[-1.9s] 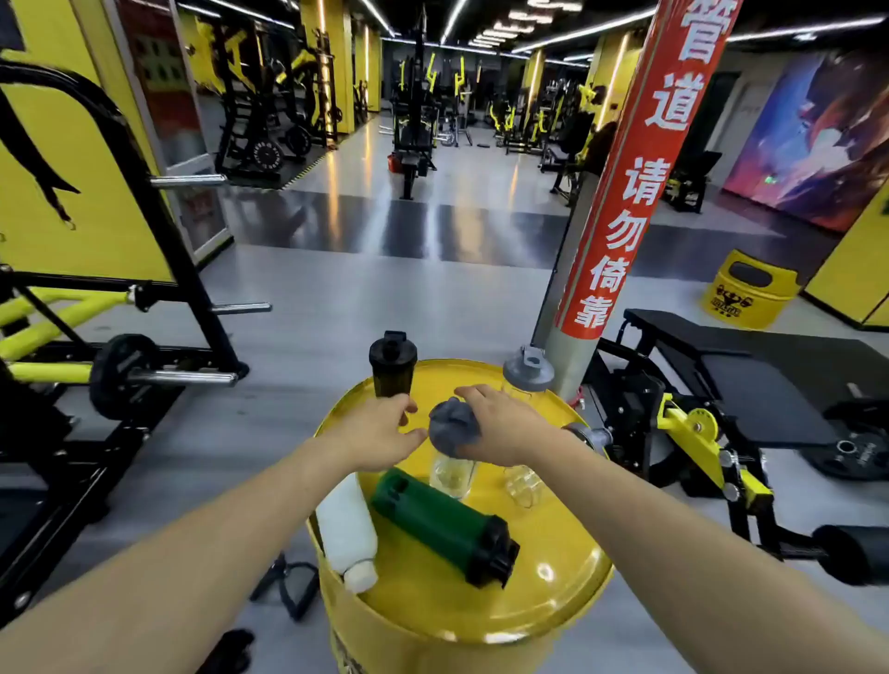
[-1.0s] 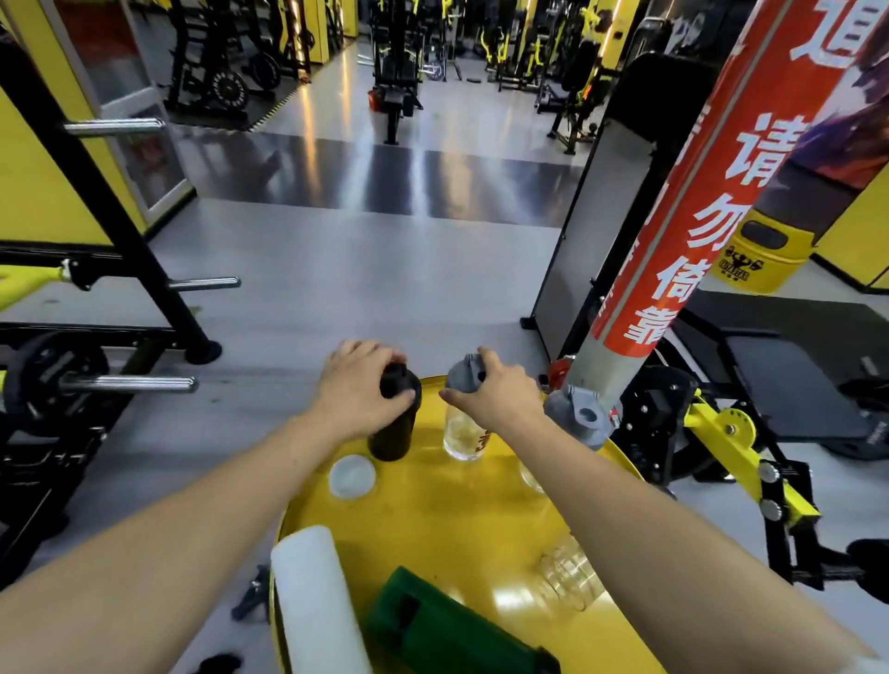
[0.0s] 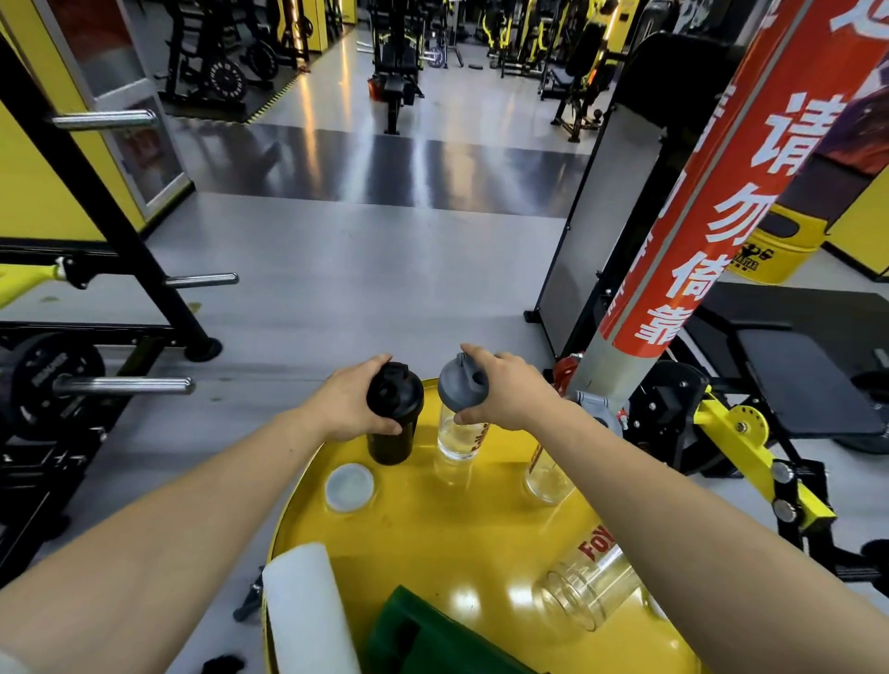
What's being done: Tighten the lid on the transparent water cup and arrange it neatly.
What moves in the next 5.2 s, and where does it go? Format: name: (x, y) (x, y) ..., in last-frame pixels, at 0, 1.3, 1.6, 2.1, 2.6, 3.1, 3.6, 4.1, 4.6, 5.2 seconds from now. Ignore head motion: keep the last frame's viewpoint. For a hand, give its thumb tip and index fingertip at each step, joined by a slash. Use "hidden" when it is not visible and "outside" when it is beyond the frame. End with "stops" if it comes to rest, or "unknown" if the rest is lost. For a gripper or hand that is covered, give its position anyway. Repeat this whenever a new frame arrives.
clear shaker with gray lid: (565, 453) (548, 411) (548, 410) (553, 413) (555, 402) stops
clear Foyes shaker with gray lid: (603, 570) (603, 570) (603, 570) (603, 570) (614, 563) (598, 546) (581, 495) (578, 484) (578, 487) (592, 502)
left hand: (403, 431)/(387, 352) (466, 397)/(465, 377) (471, 408)/(471, 375) (482, 408)/(476, 389) (589, 531)/(569, 513) (574, 538)/(552, 508) (608, 524)/(567, 431) (572, 510)/(544, 448) (557, 482)/(561, 442) (540, 473)/(544, 461)
right hand: (454, 420)/(466, 340) (550, 432)/(561, 356) (549, 421)/(561, 344) (557, 416)/(576, 339) (637, 493)/(661, 474) (600, 495)/(636, 471) (609, 516)/(601, 421) (583, 481)/(621, 455) (589, 508)/(596, 414) (584, 476)/(579, 413)

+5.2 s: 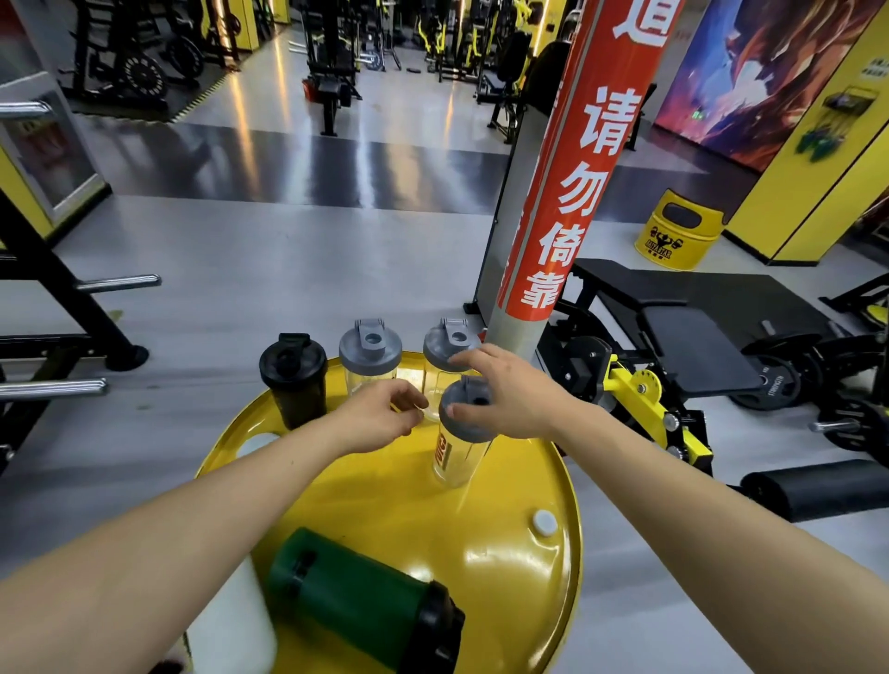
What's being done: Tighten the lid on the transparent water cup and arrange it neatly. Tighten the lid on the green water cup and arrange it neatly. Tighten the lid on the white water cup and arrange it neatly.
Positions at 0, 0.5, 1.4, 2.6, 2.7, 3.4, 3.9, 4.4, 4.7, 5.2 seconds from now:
green shaker with black lid: (367, 602) (367, 602) (379, 528) (364, 434) stops
white water bottle: (231, 621) (231, 621) (231, 621) (231, 621) (231, 621) (231, 621) (233, 614) (226, 564) (249, 469) (258, 454)
left hand: (421, 412)/(427, 404) (356, 538)/(360, 497) (346, 574)/(368, 492) (371, 467)/(361, 406) (366, 468)/(359, 407) (202, 510)/(208, 503) (152, 546)/(151, 538) (147, 503)/(179, 502) (208, 496)/(225, 452) (248, 492)/(249, 434)
right hand: (447, 404)/(449, 356) (369, 549)/(376, 508) (336, 493)/(363, 507) (358, 446)/(371, 363) (359, 446)/(372, 361) (237, 518)/(212, 501) (247, 585)/(173, 611) (253, 571)/(193, 517) (219, 508)/(257, 437) (235, 489)/(279, 424)

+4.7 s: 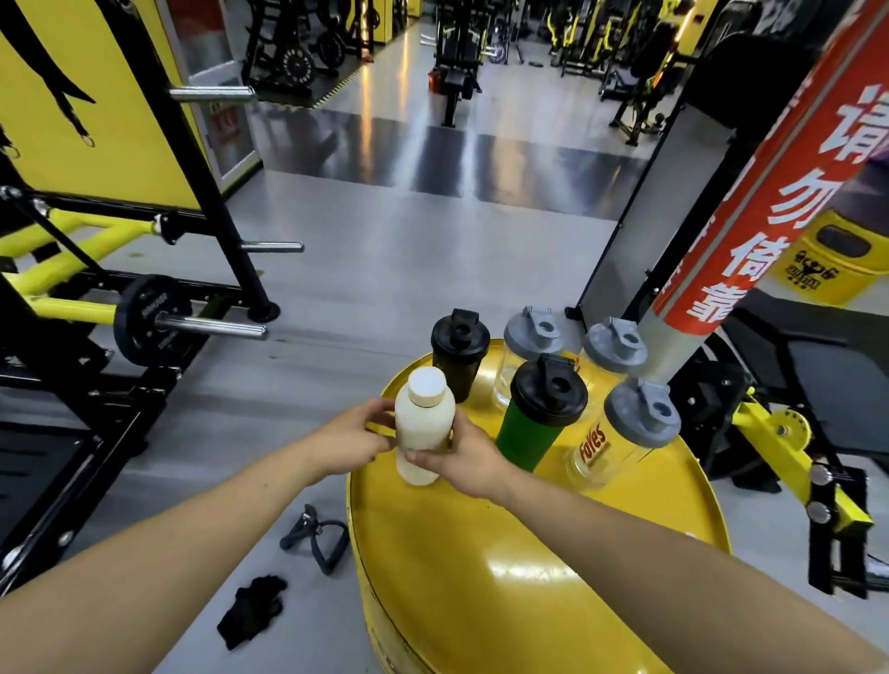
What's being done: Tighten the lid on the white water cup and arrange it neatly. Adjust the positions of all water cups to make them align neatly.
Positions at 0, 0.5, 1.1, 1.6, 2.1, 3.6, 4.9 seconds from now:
white water bottle: (424, 425) (432, 414) (450, 413) (452, 434) stops
left hand: (394, 441)/(408, 406) (428, 446)/(425, 395) (455, 439)/(441, 388) (394, 373)/(415, 364) (432, 301)/(437, 307) (473, 259)/(480, 277) (515, 273)/(500, 324)
right hand: (407, 454)/(433, 399) (419, 440)/(453, 391) (438, 436)/(471, 392) (491, 369)/(487, 359) (507, 287)/(517, 293) (545, 259)/(552, 265) (569, 303)/(558, 325)

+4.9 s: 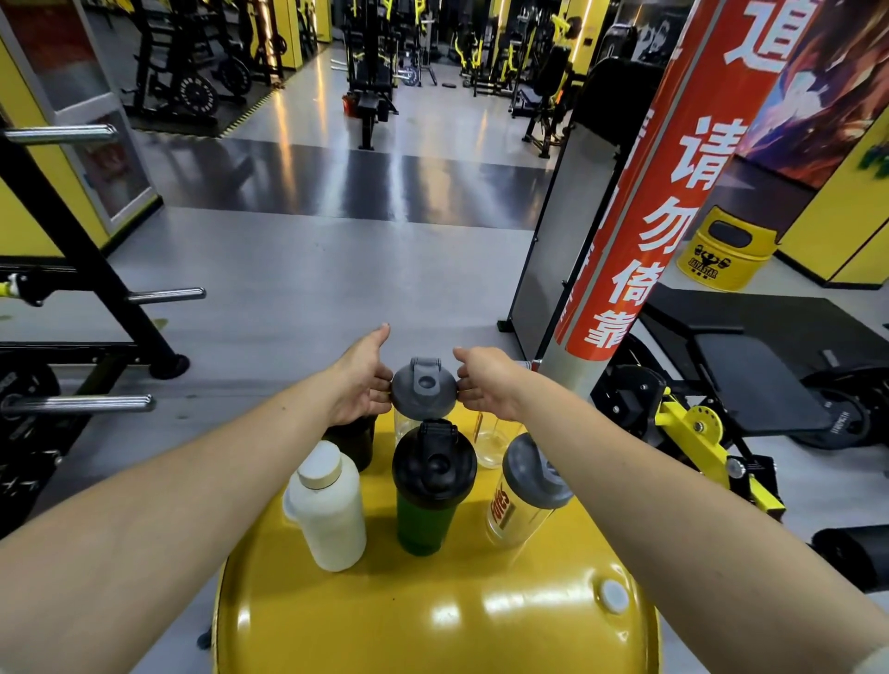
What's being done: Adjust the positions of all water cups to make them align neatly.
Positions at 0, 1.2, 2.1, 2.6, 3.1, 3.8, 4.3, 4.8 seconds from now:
clear shaker with gray lid: (422, 397) (419, 372) stops
clear shaker with gray lid: (495, 432) (521, 406) (524, 405) (547, 410) (547, 410) (547, 410) (547, 410) (536, 415)
left hand: (392, 328)/(391, 380) (492, 329)/(478, 379) (492, 332)/(476, 379) (517, 343)/(487, 386) (547, 376)/(503, 434) (536, 375)/(496, 437) (539, 377)/(494, 439) (529, 356)/(496, 397)
right hand: (456, 353)/(448, 378) (552, 362)/(540, 382) (549, 367)/(545, 383) (570, 381)/(561, 404) (574, 424)/(568, 452) (569, 426)/(562, 448) (568, 425)/(559, 446) (567, 405)/(561, 423)

